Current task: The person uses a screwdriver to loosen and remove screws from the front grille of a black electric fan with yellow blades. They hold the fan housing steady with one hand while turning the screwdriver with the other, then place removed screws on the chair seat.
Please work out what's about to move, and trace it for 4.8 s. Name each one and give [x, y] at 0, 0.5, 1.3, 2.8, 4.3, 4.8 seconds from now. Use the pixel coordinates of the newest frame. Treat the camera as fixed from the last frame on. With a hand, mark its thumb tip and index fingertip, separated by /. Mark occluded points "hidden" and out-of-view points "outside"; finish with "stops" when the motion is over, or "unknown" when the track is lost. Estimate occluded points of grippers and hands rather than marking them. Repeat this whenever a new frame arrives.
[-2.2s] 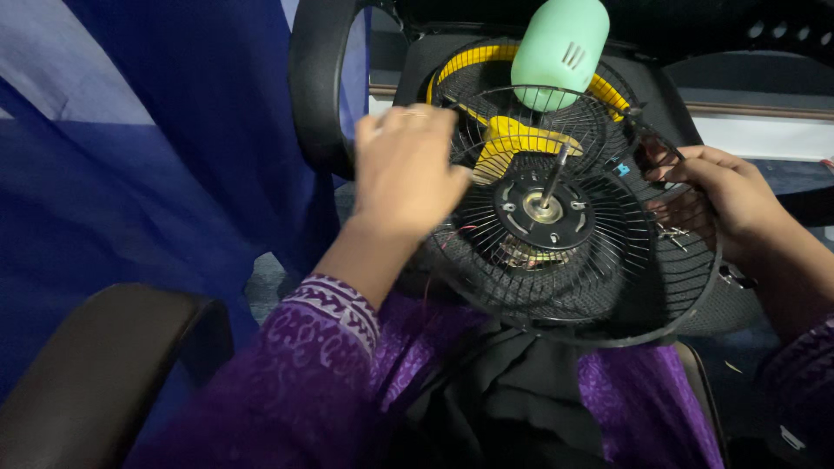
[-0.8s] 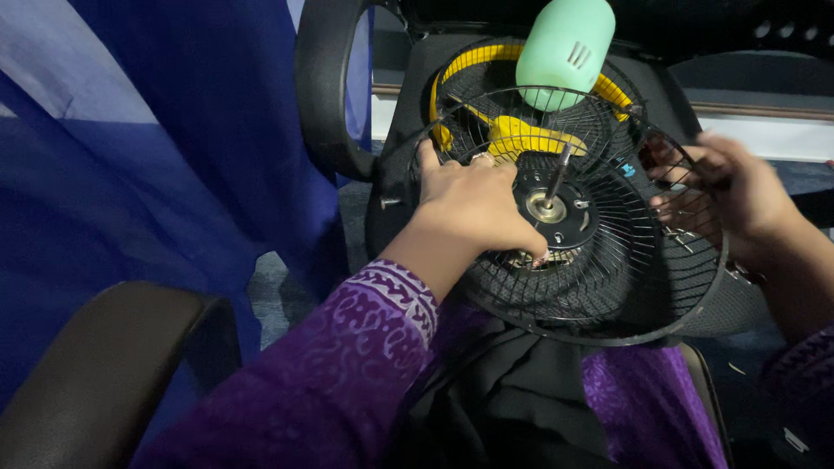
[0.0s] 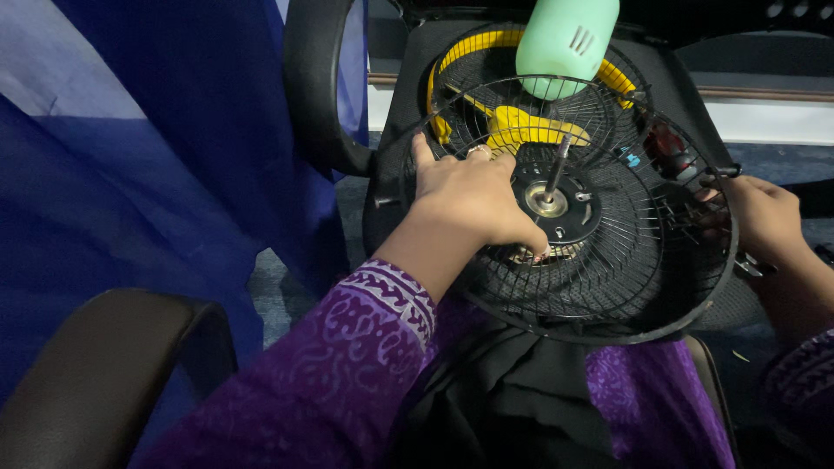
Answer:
small silver screw: hidden hidden [767, 109] [581, 192] stops
right hand: [724, 180]/[709, 193] [692, 207]/[695, 205] [788, 107]/[774, 110] [592, 186]/[584, 196] [586, 204]/[572, 200] [588, 201]/[579, 201]

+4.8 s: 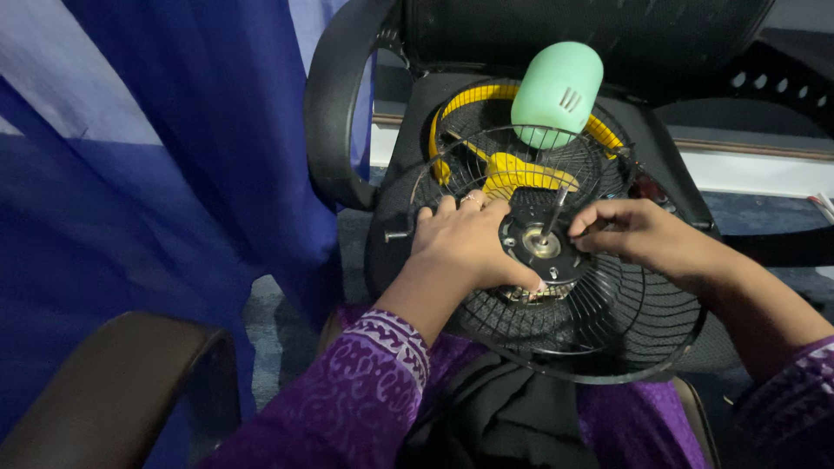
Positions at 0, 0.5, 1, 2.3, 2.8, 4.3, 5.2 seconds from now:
right hand: [581, 243]/[573, 243] [589, 240]/[575, 240] [574, 238]/[574, 241] [664, 268]/[659, 260] [733, 193]/[723, 198] [590, 229]/[583, 218] [698, 251]/[690, 254]

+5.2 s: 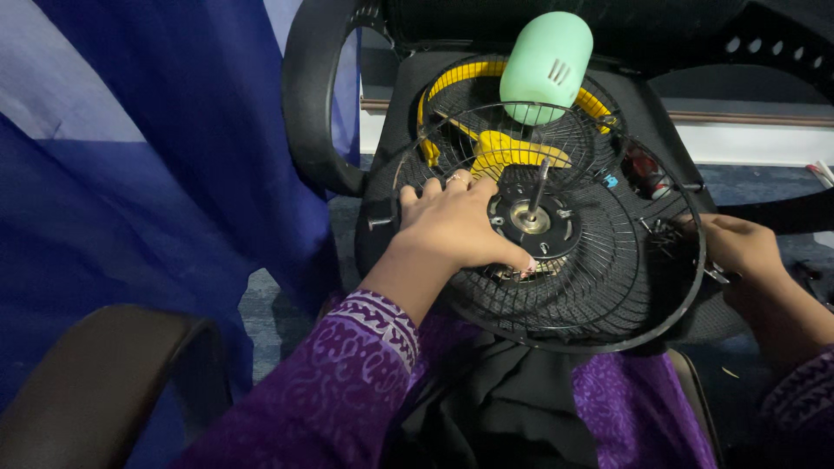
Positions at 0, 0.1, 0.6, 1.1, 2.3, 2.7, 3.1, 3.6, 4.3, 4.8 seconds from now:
right hand: [692, 225]/[683, 229] [692, 224]/[685, 226] [686, 231]/[694, 241] [683, 235]/[690, 242] [678, 236]/[678, 222] [671, 234]/[674, 226] [679, 240]/[676, 236] [696, 228]/[694, 229] [682, 263]/[666, 258] [672, 292]/[657, 271]

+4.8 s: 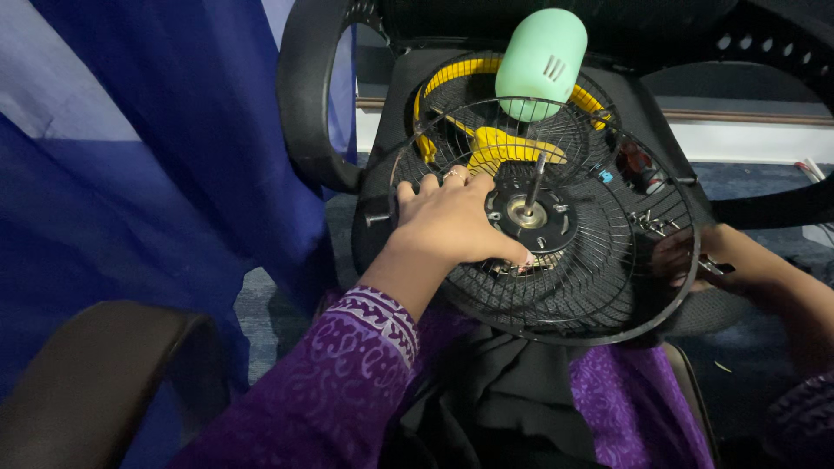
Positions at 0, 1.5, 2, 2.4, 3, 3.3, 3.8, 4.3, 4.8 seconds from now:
right hand: [669, 286]/[653, 265] [710, 182]/[720, 169] [692, 202]/[684, 198] [613, 233]/[620, 221] [701, 176]/[695, 179] [737, 148]/[732, 144] [695, 130]/[684, 127] [708, 222]/[703, 219] [682, 234]/[689, 232]

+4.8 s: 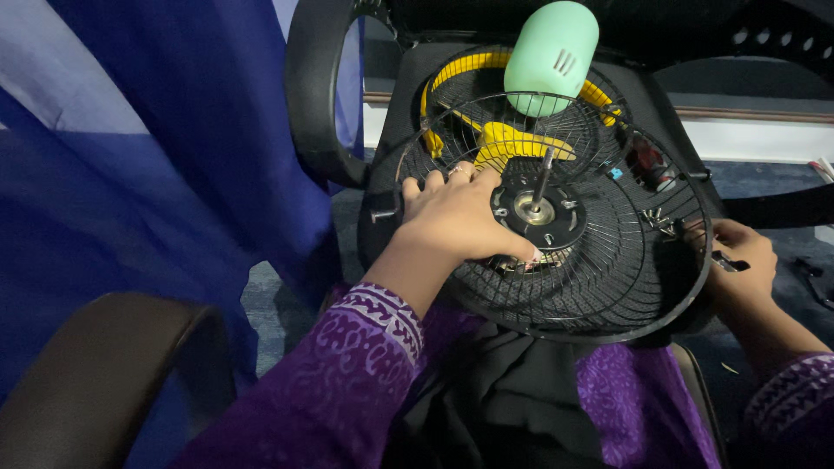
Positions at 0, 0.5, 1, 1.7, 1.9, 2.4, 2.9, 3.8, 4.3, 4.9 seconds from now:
small silver screw: hidden hidden [708, 193] [631, 143] [537, 218] [502, 201] stops
right hand: [689, 234]/[697, 233] [698, 231]/[706, 228] [709, 203]/[705, 197] [661, 142]/[639, 133] [558, 222]/[543, 215] [518, 212]/[509, 194] [514, 209]/[510, 194] [517, 215]/[507, 198] [506, 213]/[509, 185] [505, 208]/[517, 202]

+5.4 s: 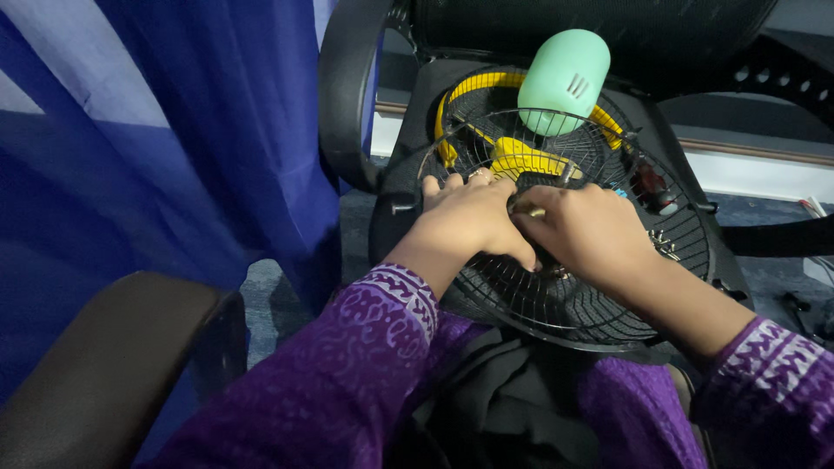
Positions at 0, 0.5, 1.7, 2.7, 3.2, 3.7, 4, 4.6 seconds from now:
black wire fan grille with motor: [560, 229] [560, 228] [547, 249] [549, 244] [547, 245] [557, 236] stops
screwdriver with dark red handle: [653, 186] [653, 186] [653, 186] [748, 159] outside outside outside outside
left hand: [530, 272]/[506, 189] [527, 273]/[505, 191] [514, 224]/[525, 187] [526, 219]/[545, 194] [539, 172]/[544, 145] [619, 175]/[614, 155] [602, 183]/[601, 165] [595, 182]/[598, 165]
right hand: [522, 222]/[525, 208] [521, 223]/[528, 212] [698, 177]/[692, 187] [775, 176]/[760, 182] outside [821, 38]/[788, 57] [827, 29]/[789, 50] [825, 32]/[790, 51]

